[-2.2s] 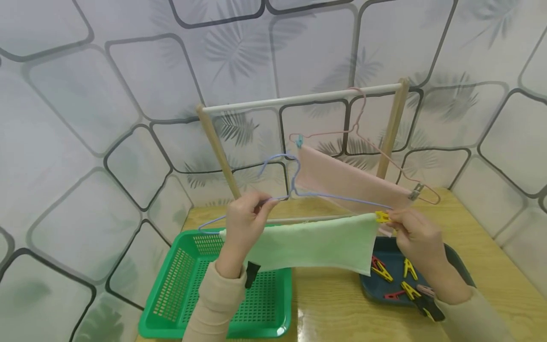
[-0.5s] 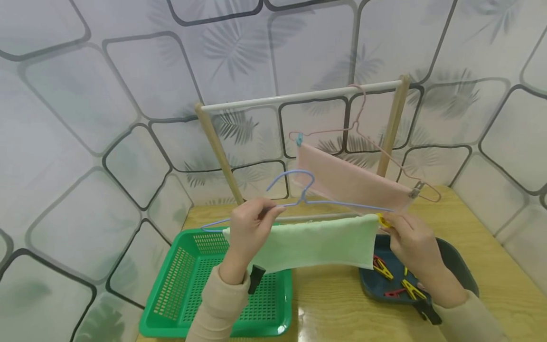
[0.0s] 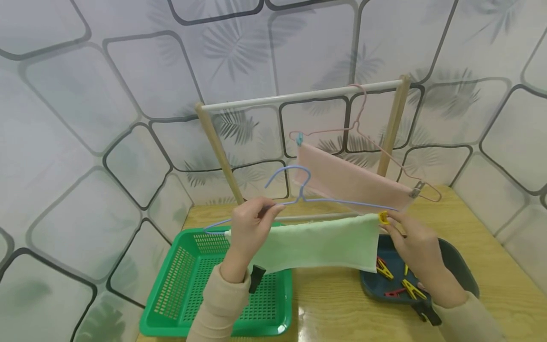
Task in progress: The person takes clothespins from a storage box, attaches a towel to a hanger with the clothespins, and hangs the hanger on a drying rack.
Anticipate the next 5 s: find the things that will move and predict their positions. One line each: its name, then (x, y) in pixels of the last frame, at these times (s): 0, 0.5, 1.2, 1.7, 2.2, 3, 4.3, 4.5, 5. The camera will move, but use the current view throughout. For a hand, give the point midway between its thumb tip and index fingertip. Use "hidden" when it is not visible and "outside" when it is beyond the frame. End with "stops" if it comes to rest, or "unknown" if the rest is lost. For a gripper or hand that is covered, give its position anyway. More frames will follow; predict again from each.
blue wire hanger: (302, 203) (305, 204) (303, 202) (309, 204) (312, 205) (338, 192) (346, 193) stops
light green towel: (311, 243) (312, 245) (316, 252) (321, 254) (324, 257) (335, 250) stops
left hand: (278, 210) (280, 211) (284, 206) (291, 206) (293, 207) (261, 213) (257, 227) (257, 227) (263, 216)
right hand: (385, 221) (384, 219) (386, 214) (361, 208) (356, 211) (385, 199) (392, 196) (393, 196) (389, 198)

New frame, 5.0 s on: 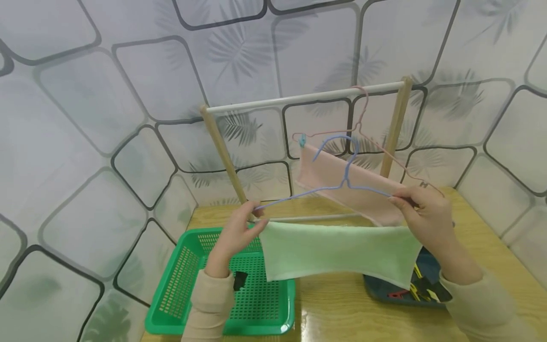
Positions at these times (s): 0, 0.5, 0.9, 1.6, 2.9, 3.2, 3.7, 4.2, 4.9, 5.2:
blue wire hanger: (345, 193) (338, 197) (330, 201) (327, 203) (283, 204) (250, 210) (206, 229) (194, 236) (209, 237) (215, 235)
light green towel: (340, 250) (336, 250) (329, 251) (326, 251) (294, 251) (272, 258) (243, 268) (235, 272) (233, 271) (237, 267)
yellow clothespin: hidden hidden hidden hidden (372, 222) (344, 225) (301, 225) (288, 229) (284, 229) (282, 224)
left hand: (267, 216) (277, 211) (295, 205) (299, 205) (253, 207) (222, 217) (181, 239) (170, 248) (190, 248) (197, 247)
right hand: (391, 198) (383, 202) (375, 207) (374, 210) (373, 225) (377, 235) (383, 251) (382, 255) (384, 261) (387, 264)

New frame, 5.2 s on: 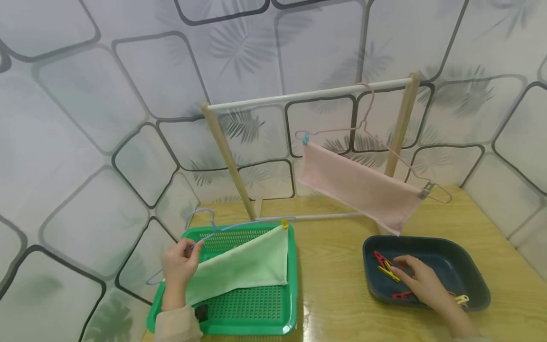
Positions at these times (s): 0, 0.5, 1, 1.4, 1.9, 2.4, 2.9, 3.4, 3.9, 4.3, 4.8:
left hand: (199, 247) (199, 245) (199, 237) (200, 235) (203, 240) (204, 244) (205, 244) (190, 243) (180, 249) stops
right hand: (391, 266) (393, 268) (395, 271) (397, 272) (405, 272) (405, 272) (404, 273) (404, 273) (405, 273) (412, 274) (415, 274)

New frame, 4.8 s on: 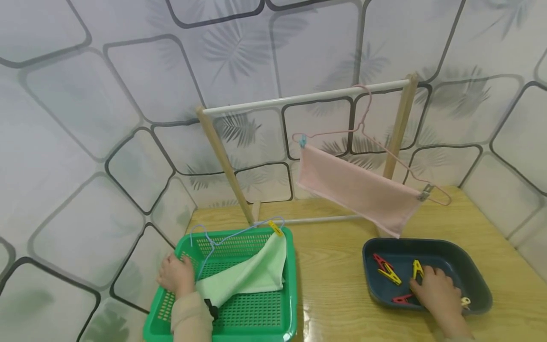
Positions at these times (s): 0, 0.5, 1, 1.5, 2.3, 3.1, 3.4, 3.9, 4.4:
right hand: (415, 277) (413, 280) (412, 289) (415, 285) (411, 289) (412, 283) (414, 275) stops

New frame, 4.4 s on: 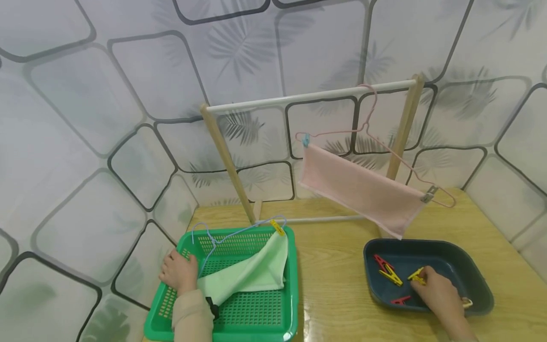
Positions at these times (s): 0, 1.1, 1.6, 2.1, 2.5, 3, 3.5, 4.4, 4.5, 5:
yellow clothespin: (420, 279) (423, 275) stops
left hand: (182, 253) (182, 253) (182, 253) (182, 253) (182, 253) (185, 250) (193, 245) (211, 245) (210, 245) (211, 238)
right hand: (415, 280) (419, 274) (422, 276) (425, 268) (422, 272) stops

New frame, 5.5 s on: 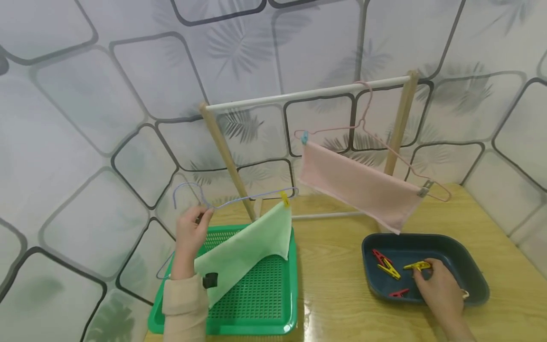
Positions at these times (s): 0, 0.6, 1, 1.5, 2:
blue wire hanger: (216, 215) (235, 184) (264, 172) (288, 171) (313, 176)
light green towel: (243, 252) (262, 225) (285, 220) (305, 223) (317, 231)
yellow clothespin: (285, 199) (310, 173) (344, 173) (371, 178) (397, 194)
yellow clothespin: (421, 265) (421, 265) (416, 259) (384, 231) (330, 213)
left hand: (212, 212) (229, 181) (259, 170) (284, 168) (307, 171)
right hand: (418, 267) (417, 266) (416, 259) (389, 233) (335, 216)

